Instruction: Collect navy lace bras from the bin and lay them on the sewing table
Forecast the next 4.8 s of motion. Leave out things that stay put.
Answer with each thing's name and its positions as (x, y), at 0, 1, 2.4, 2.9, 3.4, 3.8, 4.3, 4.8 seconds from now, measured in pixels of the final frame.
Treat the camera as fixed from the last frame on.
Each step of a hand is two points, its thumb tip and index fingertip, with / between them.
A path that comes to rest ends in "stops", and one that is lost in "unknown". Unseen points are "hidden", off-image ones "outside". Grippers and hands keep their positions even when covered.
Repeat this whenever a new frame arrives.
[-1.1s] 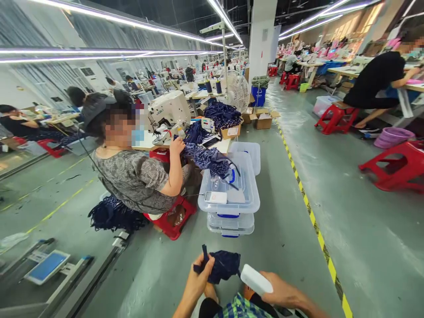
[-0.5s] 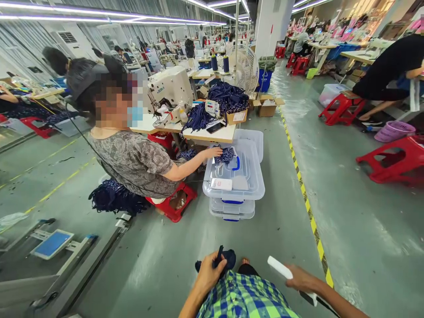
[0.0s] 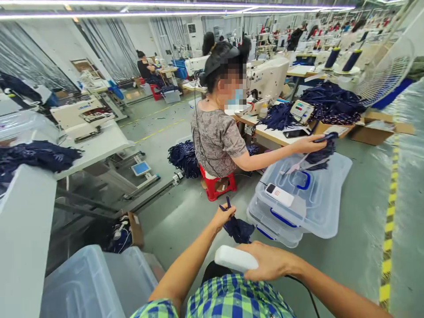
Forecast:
navy garment piece with straps: (238, 229) (158, 187) (129, 130) (144, 154) (139, 120) (133, 117) stops
white handheld device: (236, 259) hidden hidden hidden hidden hidden (110, 121) (112, 122)
navy lace bra: hidden hidden (183, 161) (184, 158) (185, 155) (181, 144) (173, 140) (165, 128)
left hand: (238, 206)/(234, 211) (155, 167)/(157, 173) (119, 127)/(122, 130) (226, 105)/(221, 106) (129, 119)/(129, 121) (125, 115)/(126, 115) (123, 111)/(128, 115) (127, 112)/(130, 117)
right hand: (248, 282)/(236, 267) (133, 251)/(132, 237) (190, 157)/(190, 158) unknown

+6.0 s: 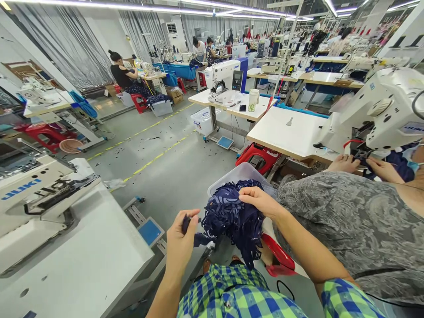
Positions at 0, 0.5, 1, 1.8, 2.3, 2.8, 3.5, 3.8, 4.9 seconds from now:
navy garment piece with straps: (201, 238) (182, 234) (174, 241) (162, 252) hidden hidden (185, 228) (185, 219) (180, 211)
white handheld device: hidden outside outside (172, 312) outside outside outside hidden hidden
navy lace bra: (229, 201) (220, 219) (189, 221) (197, 209) (190, 230) (186, 235) (215, 259) (213, 253) (207, 240)
navy lace bra: hidden hidden (262, 214) (245, 228) (237, 244) (240, 242) (235, 239) (235, 236) (231, 221)
left hand: (197, 216)/(198, 215) (216, 222)/(217, 227) (176, 216)/(176, 222) (191, 209)/(193, 212) (226, 226)/(228, 233) (228, 230)/(233, 227) (224, 227)/(231, 229) (214, 230)/(218, 233) (205, 223)/(207, 219)
right hand: (239, 198)/(244, 202) (236, 212)/(242, 216) (258, 191)/(248, 191) (252, 220)/(256, 223) (227, 219)/(226, 221) (231, 217)/(237, 220) (238, 227)/(242, 225) (249, 220)/(251, 220) (257, 198)/(251, 187)

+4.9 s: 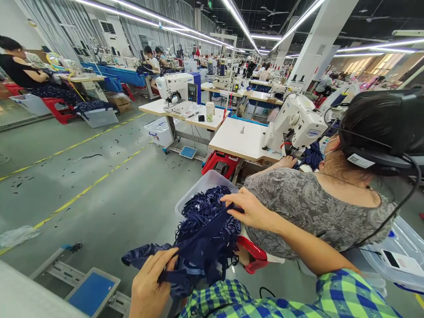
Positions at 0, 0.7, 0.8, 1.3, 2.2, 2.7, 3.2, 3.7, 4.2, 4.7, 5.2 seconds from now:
navy garment piece with straps: (140, 256) (142, 257) (143, 256) (146, 258) (143, 280) (134, 284) (138, 280) (132, 285) (134, 283) (134, 294) (137, 309)
navy lace bra: (182, 279) (187, 279) (186, 279) (190, 281) (189, 299) (187, 285) (189, 284) (188, 279) (190, 278) (188, 286) (194, 285)
navy lace bra: (207, 245) (209, 237) (209, 238) (211, 235) (211, 244) (205, 238) (203, 232) (201, 227) (202, 228) (204, 227) (199, 225)
left hand: (176, 259)/(179, 252) (175, 259)/(178, 252) (175, 258)/(178, 252) (178, 259)/(178, 255) (186, 263)/(191, 262) (180, 260)/(183, 259) (182, 256)/(184, 253) (179, 253)/(180, 252) (180, 253)/(180, 252) (183, 256)/(184, 252) (184, 255)/(184, 254)
right hand: (229, 211)/(221, 202) (233, 206)/(227, 191) (233, 206)/(226, 191) (234, 205)/(227, 187) (234, 196)/(226, 184) (226, 195)/(219, 182) (224, 189)/(216, 176) (218, 184)/(210, 172) (219, 184)/(210, 173) (220, 182)/(211, 172) (205, 175)/(200, 165)

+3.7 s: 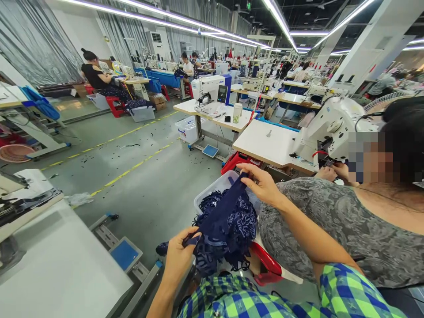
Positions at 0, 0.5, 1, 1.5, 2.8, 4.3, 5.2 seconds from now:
navy garment piece with straps: (162, 249) (164, 248) (163, 257) (164, 269) (176, 253) (159, 290) (158, 285)
navy lace bra: (205, 259) (208, 259) (205, 265) (210, 266) (201, 247) (159, 245) (159, 242)
navy lace bra: (222, 216) (224, 217) (224, 218) (219, 216) (222, 251) (248, 186) (241, 191)
left hand: (200, 234)/(201, 235) (201, 234)/(200, 234) (203, 238)/(204, 236) (205, 237)/(203, 237) (192, 247)/(186, 253) (133, 258)/(120, 274) (135, 253)/(122, 266)
right hand: (242, 180)/(237, 167) (244, 179)/(236, 168) (245, 178)/(238, 167) (231, 170)/(227, 160) (215, 237)/(211, 240) (260, 171)/(259, 171) (250, 173)/(249, 175)

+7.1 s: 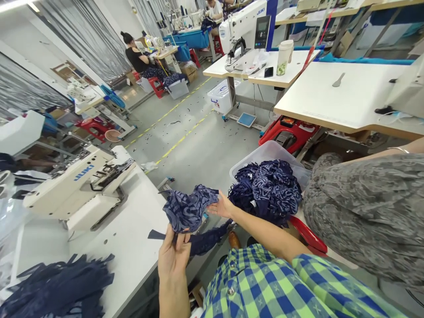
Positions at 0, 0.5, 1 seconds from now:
navy garment piece with straps: (205, 240) (184, 256) (185, 254)
navy lace bra: (191, 208) (179, 213) (190, 221)
left hand: (172, 229)/(173, 227) (137, 255)/(138, 266) (156, 240)/(151, 252)
right hand: (219, 192)/(208, 200) (224, 178)/(220, 178) (252, 194)/(249, 193)

